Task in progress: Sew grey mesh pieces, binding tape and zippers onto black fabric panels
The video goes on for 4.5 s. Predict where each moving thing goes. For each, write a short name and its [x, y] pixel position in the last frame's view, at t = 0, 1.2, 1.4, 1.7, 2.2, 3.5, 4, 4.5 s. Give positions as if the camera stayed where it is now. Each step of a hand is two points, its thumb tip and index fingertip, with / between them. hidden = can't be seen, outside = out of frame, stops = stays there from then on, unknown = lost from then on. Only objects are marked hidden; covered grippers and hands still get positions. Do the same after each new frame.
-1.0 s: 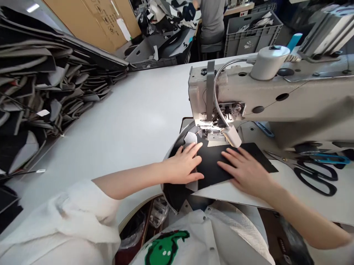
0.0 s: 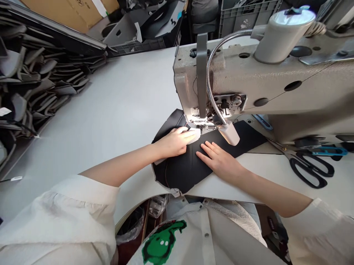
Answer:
black fabric panel: [194, 160] [194, 157] [193, 159] [192, 158] [192, 154] [189, 141] hidden hidden
left hand: [184, 145]/[196, 137] [184, 140]/[200, 134] [184, 140]/[200, 135] [186, 141]/[197, 136] [184, 136]/[199, 133] [194, 135]/[199, 135] unknown
right hand: [210, 158]/[199, 153] [207, 169]/[199, 155] [204, 172]/[196, 156] [206, 169]/[197, 156] [207, 166]/[197, 155] unknown

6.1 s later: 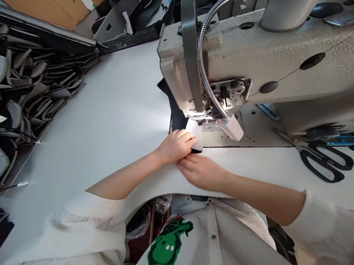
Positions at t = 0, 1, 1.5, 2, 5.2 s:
black fabric panel: [177, 112] [174, 94] [172, 87] [174, 84] [181, 185]
narrow grey mesh piece: [194, 136] [189, 115] [187, 105] hidden hidden
right hand: [184, 170]/[177, 166] [199, 158]/[194, 150] [199, 158]/[193, 150] [200, 155]/[192, 152] [161, 222]/[139, 219]

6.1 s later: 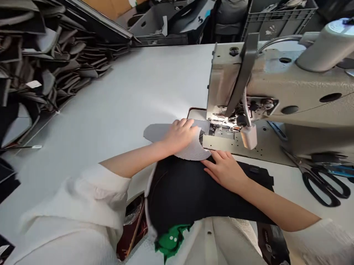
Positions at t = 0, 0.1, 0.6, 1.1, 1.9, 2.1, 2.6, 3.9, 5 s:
black fabric panel: [196, 191] [200, 189] [212, 185] [212, 183] [212, 184] [213, 184] [211, 171] [213, 159] [199, 147]
wide curved grey mesh piece: [176, 140] [177, 139] [193, 137] [194, 136] [195, 137] [194, 138] [192, 119] [192, 99] hidden
left hand: [192, 136]/[192, 132] [194, 147]/[196, 137] [199, 151]/[212, 138] [201, 151]/[214, 138] [203, 154]/[213, 139] [204, 153]/[215, 139] [207, 138]/[212, 134] [212, 131]/[215, 132] [207, 126]/[213, 131]
right hand: [208, 168]/[204, 161] [208, 165]/[208, 160] [220, 163]/[220, 156] [225, 161]/[224, 159] [229, 159]/[230, 162] [229, 159]/[229, 160] [222, 150]/[217, 148] [225, 146]/[219, 140] [216, 147]/[209, 140]

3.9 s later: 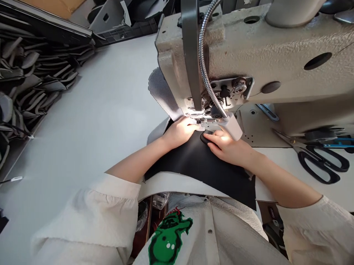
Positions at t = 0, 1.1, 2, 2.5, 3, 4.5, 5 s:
black fabric panel: [196, 160] [182, 150] [178, 144] [178, 144] [178, 145] hidden hidden
narrow grey mesh piece: hidden [216, 172] [214, 166] [214, 164] [217, 162] hidden hidden
wide curved grey mesh piece: [165, 96] hidden [188, 84] [188, 84] [189, 87] hidden hidden
left hand: [194, 127]/[199, 128] [190, 123]/[197, 126] [191, 117]/[195, 122] [191, 118]/[195, 122] [179, 115]/[183, 110] unknown
right hand: [211, 142]/[204, 136] [202, 144]/[194, 137] [200, 139]/[191, 132] [200, 140]/[191, 132] [203, 141]/[192, 132] unknown

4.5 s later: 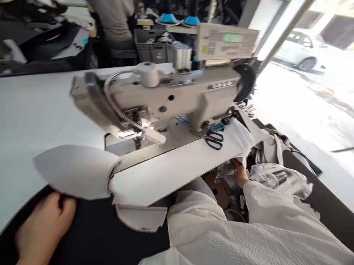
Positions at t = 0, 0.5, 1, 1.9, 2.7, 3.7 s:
black fabric panel: hidden hidden [29, 243] [29, 243] [145, 208] [148, 198]
wide curved grey mesh piece: hidden hidden [79, 172] [79, 172] [104, 175] [108, 174]
white binding tape strip: hidden hidden [240, 173] hidden hidden [143, 155]

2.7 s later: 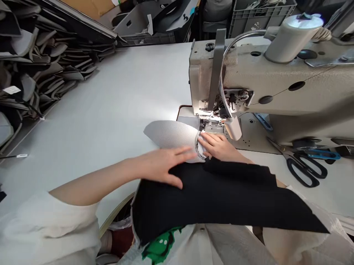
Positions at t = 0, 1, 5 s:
black fabric panel: [207, 197] [208, 187] [202, 162]
wide curved grey mesh piece: [174, 138] [174, 137] [177, 112]
white binding tape strip: hidden [203, 135] [223, 187]
left hand: [177, 181]/[193, 157] [194, 149]/[196, 139] [194, 138]/[201, 135]
right hand: [204, 151]/[199, 140] [210, 144]/[201, 137] [209, 129]/[214, 137]

